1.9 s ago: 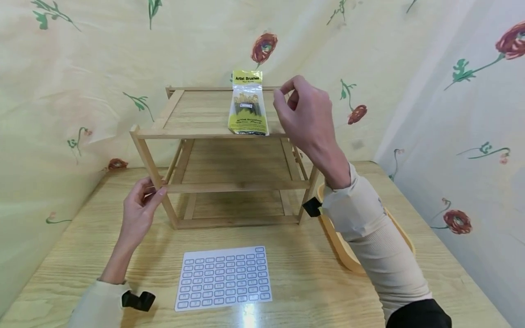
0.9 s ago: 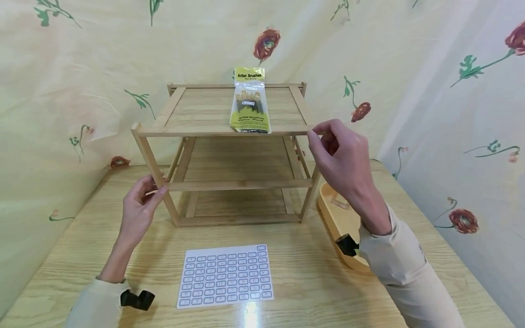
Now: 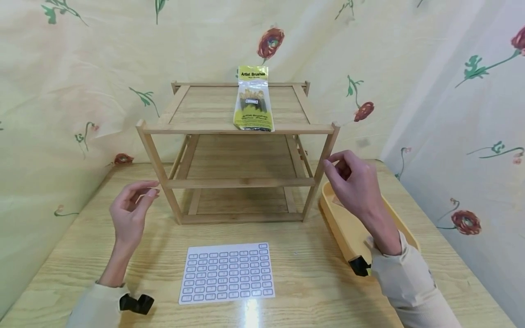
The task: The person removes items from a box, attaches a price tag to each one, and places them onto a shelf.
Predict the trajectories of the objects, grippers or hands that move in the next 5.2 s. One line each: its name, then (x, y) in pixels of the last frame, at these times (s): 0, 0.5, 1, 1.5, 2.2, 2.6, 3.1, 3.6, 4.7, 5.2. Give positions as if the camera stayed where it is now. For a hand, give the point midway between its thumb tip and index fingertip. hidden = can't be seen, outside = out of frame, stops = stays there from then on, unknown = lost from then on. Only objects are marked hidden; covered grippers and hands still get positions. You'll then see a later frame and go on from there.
left hand: (162, 188) (173, 196) (190, 203) (217, 210) (257, 217) (270, 217) (284, 222) (299, 228) (321, 235) (331, 238)
right hand: (335, 163) (345, 174) (361, 181) (371, 184) (378, 179) (375, 177) (371, 177) (369, 183) (361, 192) (361, 193)

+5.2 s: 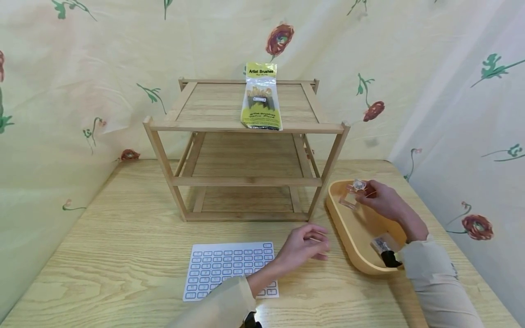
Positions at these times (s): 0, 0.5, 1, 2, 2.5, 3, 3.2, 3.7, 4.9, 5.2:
left hand: (338, 239) (347, 244) (354, 247) (364, 249) stops

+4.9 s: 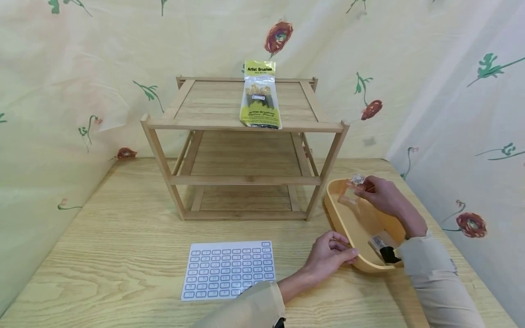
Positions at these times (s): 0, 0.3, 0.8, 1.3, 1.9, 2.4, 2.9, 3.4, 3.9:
small glass perfume bottle: (351, 190) (353, 189) (353, 188) (352, 190) (347, 196) (341, 201) (336, 204) (330, 209) (322, 213)
left hand: (363, 247) (363, 247) (363, 247) (363, 247) (363, 247) (358, 246) (339, 241) (315, 236) (289, 230)
right hand: (367, 191) (368, 191) (368, 190) (367, 194) (365, 201) (359, 205) (353, 210) (348, 214) (338, 218)

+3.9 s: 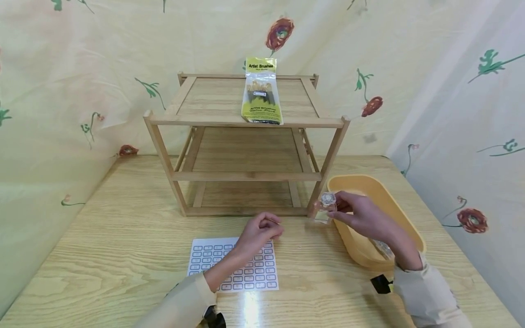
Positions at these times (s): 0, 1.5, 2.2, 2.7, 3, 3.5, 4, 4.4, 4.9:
small glass perfume bottle: (322, 209) (306, 222) stops
left hand: (290, 225) (246, 219) (240, 220) (239, 220) (238, 220) (236, 220) (223, 220) (217, 222) (209, 227)
right hand: (338, 213) (321, 222) (319, 223) (319, 224) (319, 225) (321, 219) (328, 212) (300, 237) (281, 242)

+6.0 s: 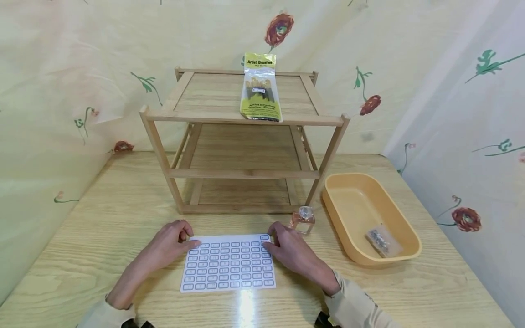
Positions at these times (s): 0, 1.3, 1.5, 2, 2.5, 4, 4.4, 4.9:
left hand: (204, 240) (209, 235) (215, 232) (241, 233) (263, 234) stops

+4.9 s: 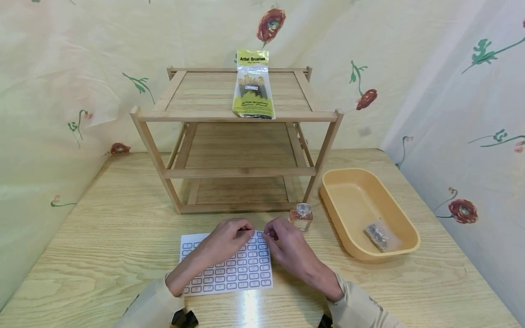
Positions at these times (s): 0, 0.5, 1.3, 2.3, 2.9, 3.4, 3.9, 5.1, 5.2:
left hand: (263, 234) (263, 235) (264, 236) (263, 235) (262, 236) (261, 236) (262, 235) (274, 235) (274, 235)

